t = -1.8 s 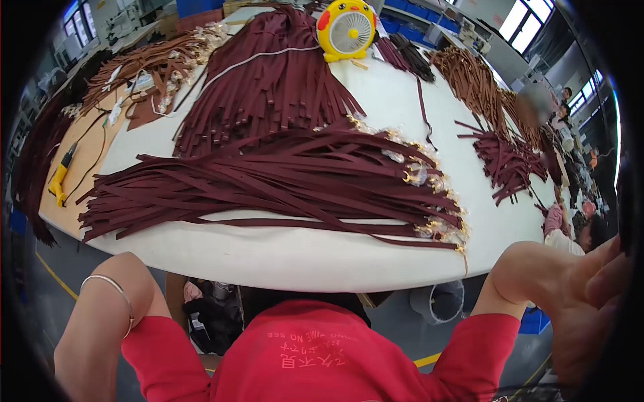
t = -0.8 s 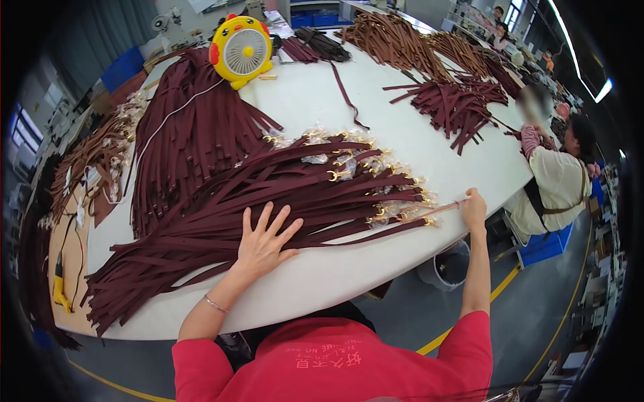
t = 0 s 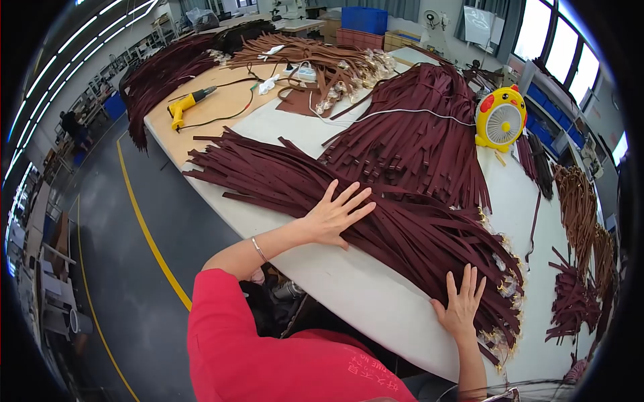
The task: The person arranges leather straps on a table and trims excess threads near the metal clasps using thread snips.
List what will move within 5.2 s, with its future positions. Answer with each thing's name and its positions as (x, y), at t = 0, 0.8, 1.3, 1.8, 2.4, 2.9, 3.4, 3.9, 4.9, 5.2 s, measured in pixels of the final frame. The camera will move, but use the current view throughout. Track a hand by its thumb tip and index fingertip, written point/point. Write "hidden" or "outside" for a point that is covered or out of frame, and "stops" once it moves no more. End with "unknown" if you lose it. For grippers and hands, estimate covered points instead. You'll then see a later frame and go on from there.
bundle of maroon straps with gold clasps: (362, 213) (349, 198) (345, 207) (377, 223) (404, 234) (408, 234) (386, 224) (379, 216) (419, 197) (412, 192)
left hand: (348, 247)/(372, 204) (373, 193)/(364, 197) (337, 176)/(331, 178) (332, 168)/(331, 160) (460, 213)/(443, 204) (466, 215)/(448, 203) (463, 231)/(450, 216) (473, 242)/(453, 225) (300, 208)/(298, 202) (261, 164)/(269, 170)
right hand: (434, 303)/(450, 274) (372, 240)/(360, 202) (333, 202)/(322, 181) (351, 279)/(342, 256) (455, 311)/(478, 287) (452, 308)/(446, 303) (453, 283)/(440, 281) (444, 260)/(429, 243) (423, 292)/(434, 282) (458, 298)/(484, 279)

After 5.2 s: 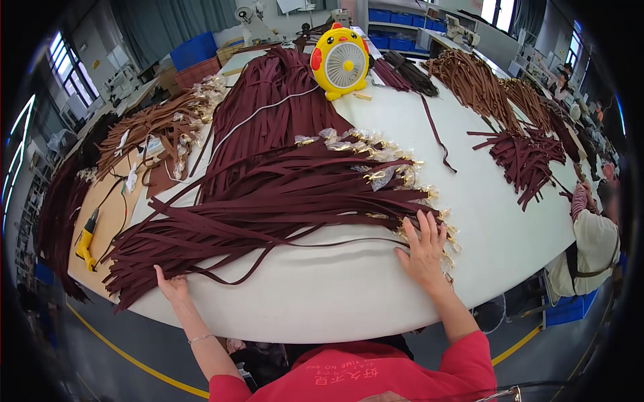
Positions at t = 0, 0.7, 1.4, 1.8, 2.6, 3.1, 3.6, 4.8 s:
bundle of maroon straps with gold clasps: (277, 201) (296, 194) (290, 199) stops
thread snips with orange cord: hidden hidden hidden hidden hidden (466, 234) (489, 199) (408, 137)
left hand: (156, 263)/(167, 261) (176, 239)/(168, 237) (354, 237)/(349, 236) (344, 256)/(345, 249) (392, 238)/(398, 208) (386, 226)/(391, 197) (364, 243)/(376, 220) (364, 241)/(375, 219)
right hand: (395, 255)/(405, 223) (450, 230)/(455, 223) (493, 250)/(495, 247) (468, 249)/(465, 239) (516, 259)/(515, 255) (504, 250)/(508, 236) (490, 211)/(490, 207) (410, 140)/(406, 134)

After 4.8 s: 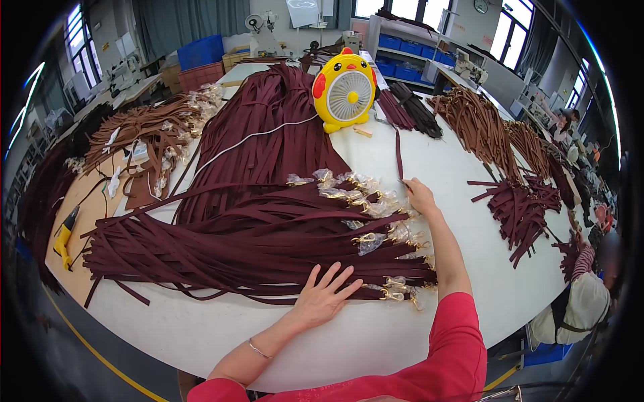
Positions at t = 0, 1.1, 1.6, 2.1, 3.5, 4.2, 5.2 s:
thread snips with orange cord: (406, 184) (442, 282) (413, 297) (389, 299) (417, 309) (414, 321) (425, 293)
left hand: (345, 301)/(360, 281) (342, 308)/(344, 304) (356, 326)/(356, 310) (355, 331)/(352, 324) (332, 335)/(339, 332) (339, 350)/(337, 348) (329, 322)/(332, 314)
right hand: (409, 189)/(404, 182) (443, 288)/(440, 277) (413, 302)/(415, 299) (383, 309)/(395, 311) (417, 320)/(422, 317) (414, 327)/(422, 322) (424, 299)/(434, 295)

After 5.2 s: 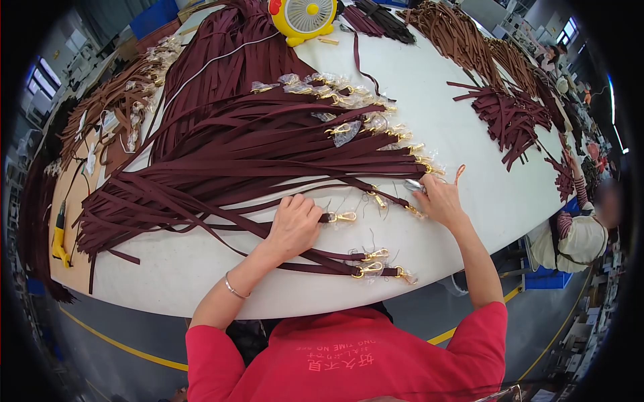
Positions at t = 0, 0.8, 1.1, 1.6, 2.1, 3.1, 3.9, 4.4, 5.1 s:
thread snips with orange cord: (416, 187) (399, 197) (419, 202) (368, 219) (438, 192) (412, 204) (405, 213) (388, 188) (384, 192)
left hand: (315, 225)/(317, 215) (330, 239)/(335, 229) (343, 239)/(344, 236) (347, 259)/(340, 255) (363, 196)/(368, 189) (358, 229)/(375, 221) (355, 206)/(365, 187) (360, 218)/(368, 211) (360, 218)/(361, 212)
right hand: (416, 192)/(426, 187) (392, 207)/(403, 201) (412, 209)/(421, 202) (373, 227)/(382, 219) (433, 200)/(444, 195) (414, 204)/(423, 204) (402, 214)/(413, 218) (386, 189)/(401, 194) (385, 191)/(399, 196)

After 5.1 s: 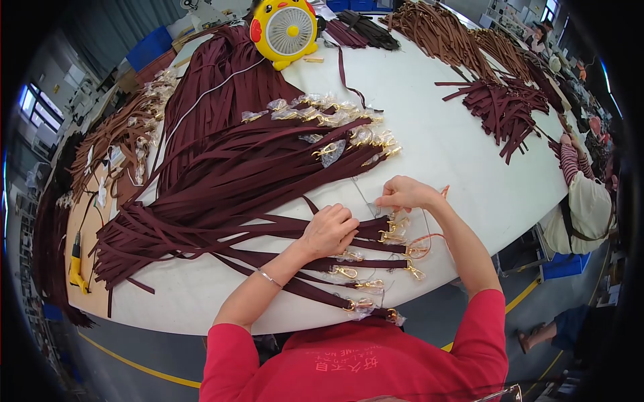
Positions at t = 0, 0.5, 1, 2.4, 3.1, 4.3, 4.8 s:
thread snips with orange cord: (376, 204) (370, 206) (403, 166) (370, 148) (426, 165) (388, 204) (363, 189)
left hand: (354, 232)/(353, 226) (356, 238)/(350, 235) (346, 192)/(345, 186) (343, 145)/(340, 146) (353, 226)/(360, 218) (345, 211)/(338, 201) (348, 217)/(338, 215)
right hand: (377, 203)/(391, 206) (370, 205)/(384, 208) (399, 166)/(407, 174) (370, 154)/(385, 152) (429, 169)/(439, 173) (391, 202)/(403, 202) (363, 188)/(377, 194)

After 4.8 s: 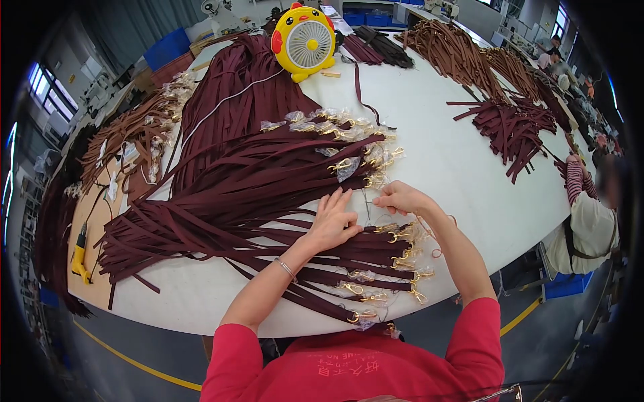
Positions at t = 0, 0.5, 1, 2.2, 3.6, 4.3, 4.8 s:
thread snips with orange cord: (374, 203) (397, 186) (377, 198) (395, 160) (373, 174) (343, 188) (371, 161)
left hand: (358, 229)/(349, 226) (356, 217)/(350, 207) (360, 231)/(355, 226) (330, 157)/(321, 158) (313, 175)/(312, 167) (302, 205)/(304, 200) (301, 205)/(304, 199)
right hand: (374, 202)/(387, 208) (396, 187)/(407, 192) (377, 198)/(391, 202) (397, 161)/(405, 166) (374, 180)/(385, 179) (342, 193)/(355, 184) (365, 165)/(377, 161)

